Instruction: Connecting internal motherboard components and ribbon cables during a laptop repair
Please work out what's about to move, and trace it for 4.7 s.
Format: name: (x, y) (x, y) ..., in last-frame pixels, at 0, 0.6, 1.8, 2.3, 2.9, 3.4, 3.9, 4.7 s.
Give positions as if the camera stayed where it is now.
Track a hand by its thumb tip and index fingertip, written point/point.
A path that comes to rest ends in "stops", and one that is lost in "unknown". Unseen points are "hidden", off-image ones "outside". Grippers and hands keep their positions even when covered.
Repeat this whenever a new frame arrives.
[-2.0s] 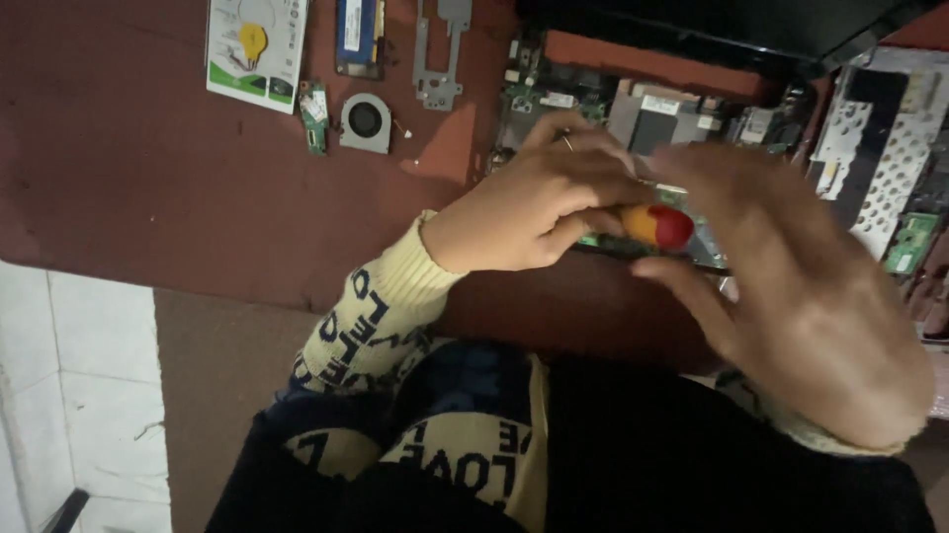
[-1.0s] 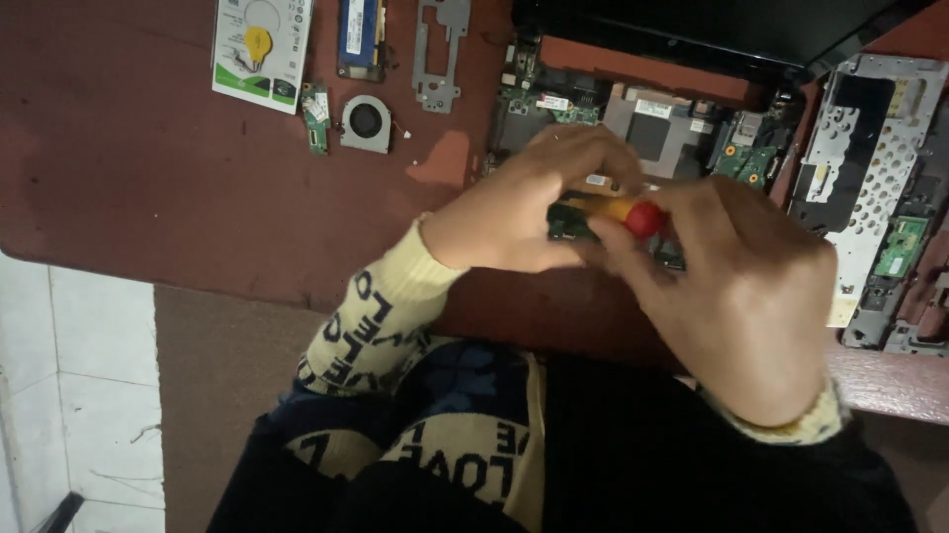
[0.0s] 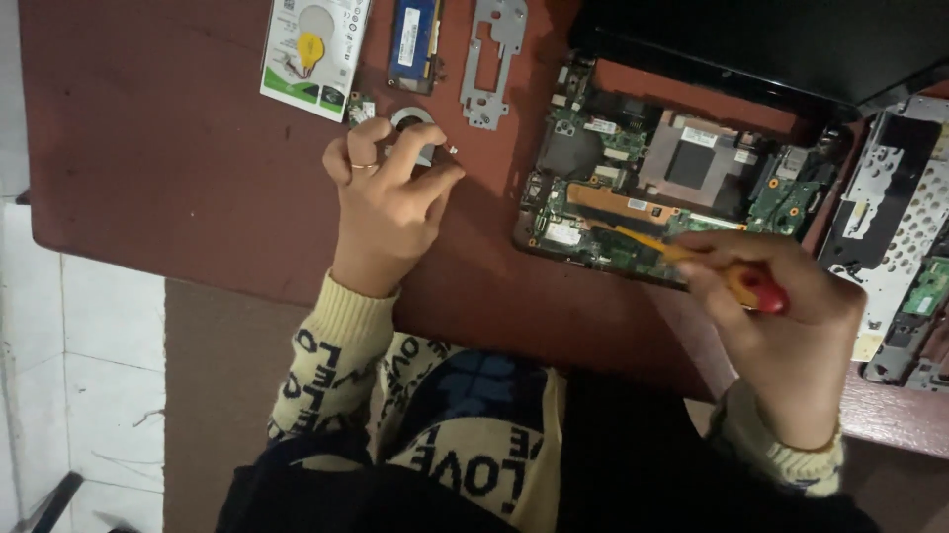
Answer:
orange screwdriver with red cap: (690, 262) (730, 245) (766, 297) (788, 246) (680, 195) (649, 193) (658, 202) hidden
left hand: (435, 166)/(453, 187) (559, 175)/(565, 174) (623, 187)/(633, 182) (612, 170)/(625, 108) (567, 191)/(580, 115) (607, 215)/(623, 127) (634, 204)/(675, 185) (508, 182)/(512, 127)
right hand: (680, 271)/(702, 245) (754, 258)/(798, 247) (771, 329)/(839, 334) (788, 249)/outside (680, 185)/(745, 178) (689, 218)/(701, 172) (698, 229)/(681, 196) (694, 226)/(649, 201)

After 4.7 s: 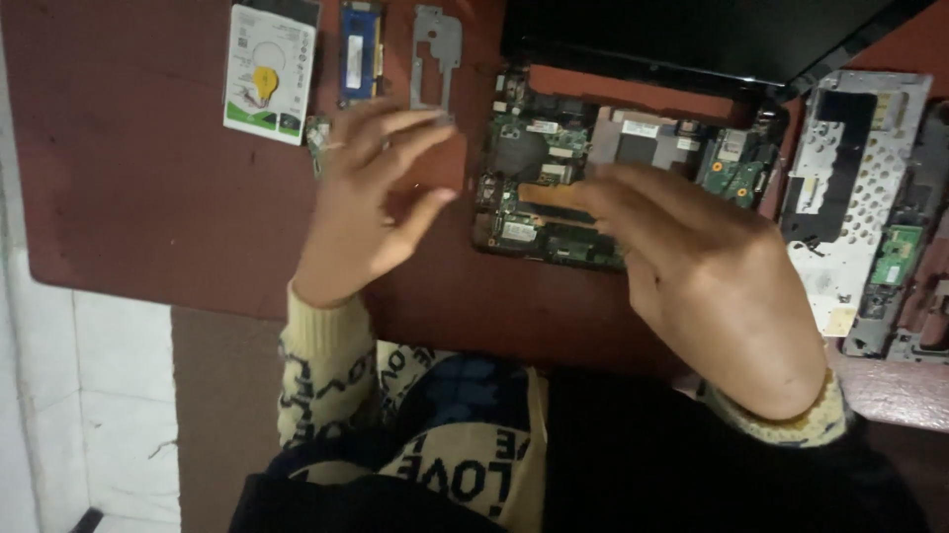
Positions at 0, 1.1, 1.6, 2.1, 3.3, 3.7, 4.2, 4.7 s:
orange screwdriver with red cap: hidden (672, 168) (717, 238) (722, 289) (690, 275) (724, 234) (721, 207) (585, 191)
left hand: (456, 187)/(452, 136) (443, 184)/(443, 188) (540, 175)/(550, 187) (562, 190)/(571, 192) (548, 175)/(567, 163) (559, 198)/(575, 193) (528, 186)/(512, 121) (498, 188)/(497, 149)
right hand: (620, 211)/(570, 190) (688, 175)/(774, 139) (755, 257)/(857, 259) (744, 321)/(885, 356) (708, 308)/(840, 357) (762, 246)/(898, 225) (735, 216)/(843, 189) (587, 205)/(620, 179)

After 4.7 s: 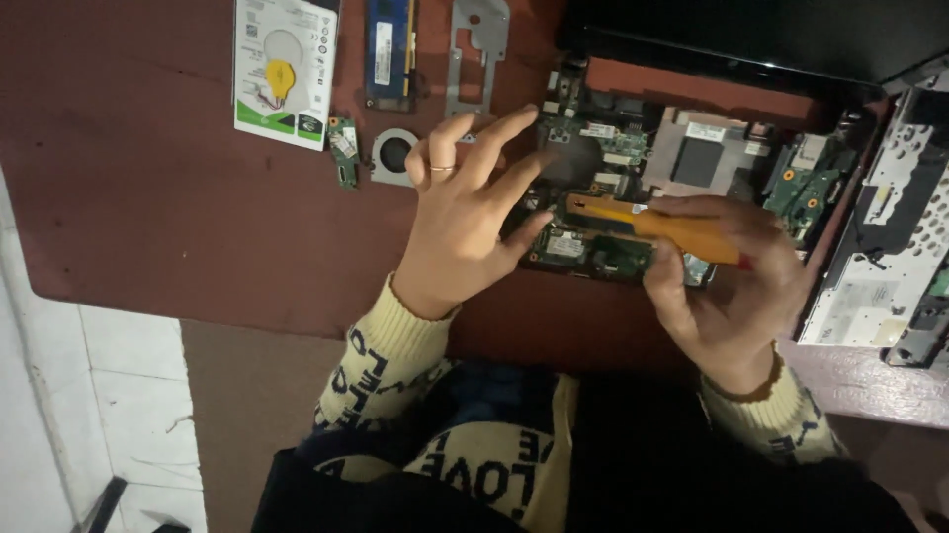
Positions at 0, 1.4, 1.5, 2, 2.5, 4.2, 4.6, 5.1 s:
orange screwdriver with red cap: (663, 227) (727, 241) (732, 244) (785, 259) (801, 283) (795, 308) (673, 251) (655, 236)
left hand: (553, 210)/(548, 159) (593, 217)/(577, 209) (597, 220)/(579, 207) (609, 234)/(613, 223) (628, 252)/(631, 240) (631, 261)/(632, 212) (569, 209)/(554, 137) (558, 204)/(552, 141)
right hand: (661, 239)/(711, 220) (785, 265)/(822, 228) (791, 272)/(829, 231) (888, 284)/outside (915, 332)/outside (897, 367)/outside (701, 271)/(720, 238) (673, 266)/(685, 225)

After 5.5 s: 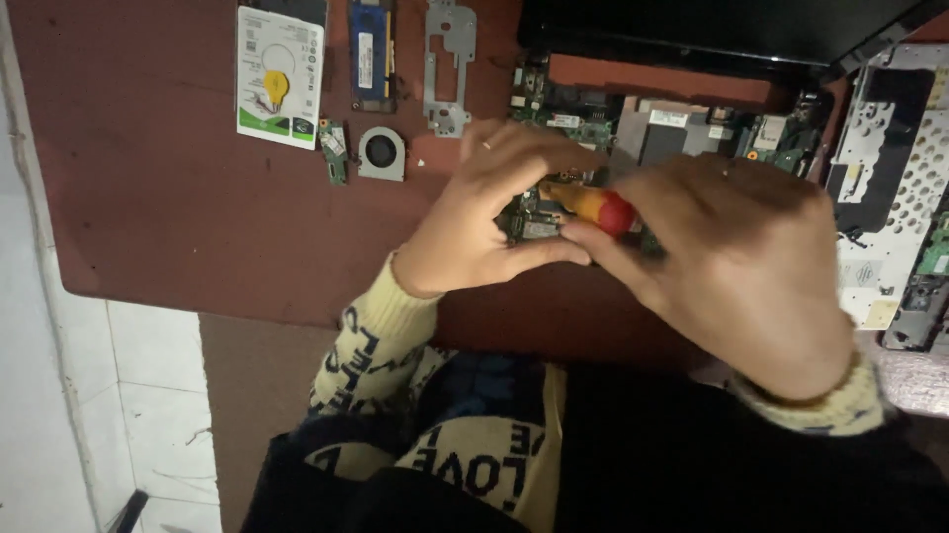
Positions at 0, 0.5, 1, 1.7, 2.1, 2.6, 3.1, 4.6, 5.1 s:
orange screwdriver with red cap: (587, 203) (583, 227) (589, 219) (594, 211) (714, 228) (808, 240) hidden (600, 208) (600, 208)
left hand: (584, 253)/(583, 175) (578, 243)/(604, 143) (565, 203)/(583, 209) (523, 191)/(506, 179) (543, 185)/(524, 188) (544, 203)/(533, 198) (545, 194)/(539, 193) (510, 175)/(501, 187) (514, 177)/(504, 188)
right hand: (561, 226)/(615, 193) (576, 233)/(603, 206) (611, 244)/(536, 211) (603, 137)/(682, 186) unknown

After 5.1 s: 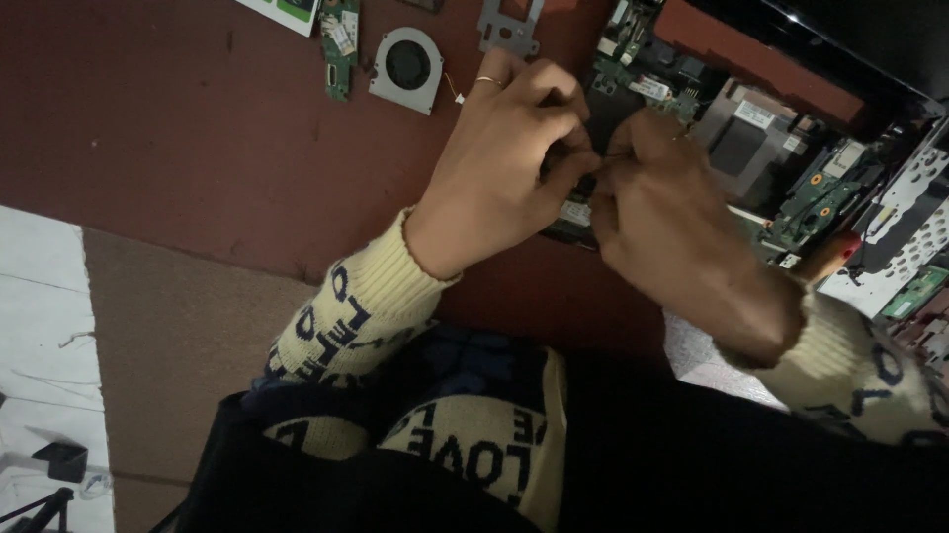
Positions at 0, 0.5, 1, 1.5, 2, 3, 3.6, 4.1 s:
left hand: (596, 152)/(577, 161) (601, 151)/(580, 162) (617, 172)/(598, 175) (579, 196)/(566, 196) (551, 212)/(556, 200) (551, 217)/(552, 204) (354, 108)/(304, 74) (347, 89)/(319, 97)
right hand: (602, 197)/(601, 194) (603, 195)/(616, 187) (602, 205)/(601, 150) (598, 207)/(597, 185) (583, 204)/(593, 190) (615, 201)/(604, 213) (588, 178)/(600, 155) (641, 165)/(641, 152)

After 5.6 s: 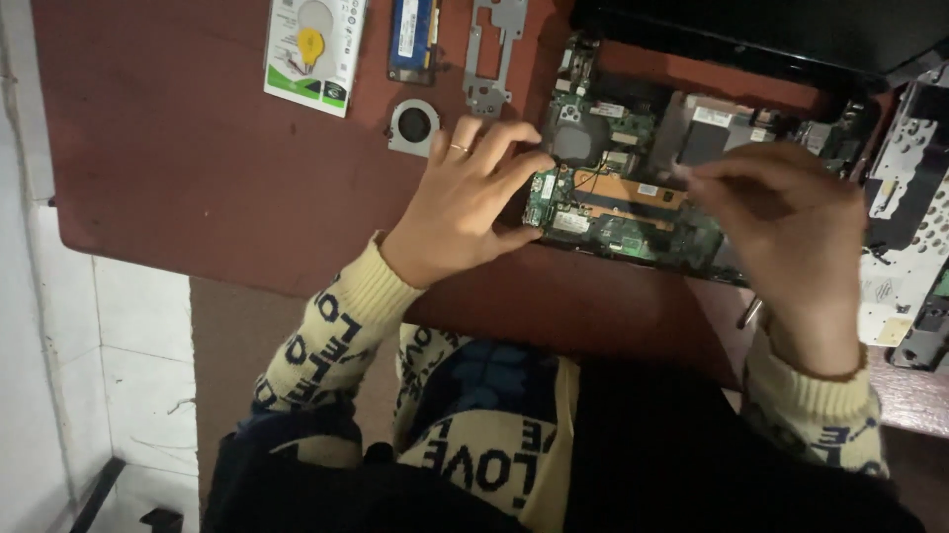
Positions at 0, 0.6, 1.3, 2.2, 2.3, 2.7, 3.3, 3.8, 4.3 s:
small white ribbon cable: (681, 172) (685, 185) (634, 195) (556, 231) (551, 231) (537, 210) hidden hidden hidden
left hand: (546, 233)/(542, 164) (536, 228)/(549, 160) (536, 159)/(536, 181) (555, 220)/(551, 219) (550, 221)/(542, 221) (530, 193)/(521, 210) (535, 191)/(530, 203) (532, 186)/(527, 208) (523, 184)/(526, 207)
right hand: (692, 177)/(695, 171) (690, 180)/(692, 171) (641, 195)/(643, 168) (568, 221)/(596, 197) (567, 216)/(593, 193) (608, 198)/(618, 186) (608, 204)/(616, 194) (607, 207)/(613, 199) (571, 235)/(555, 213)

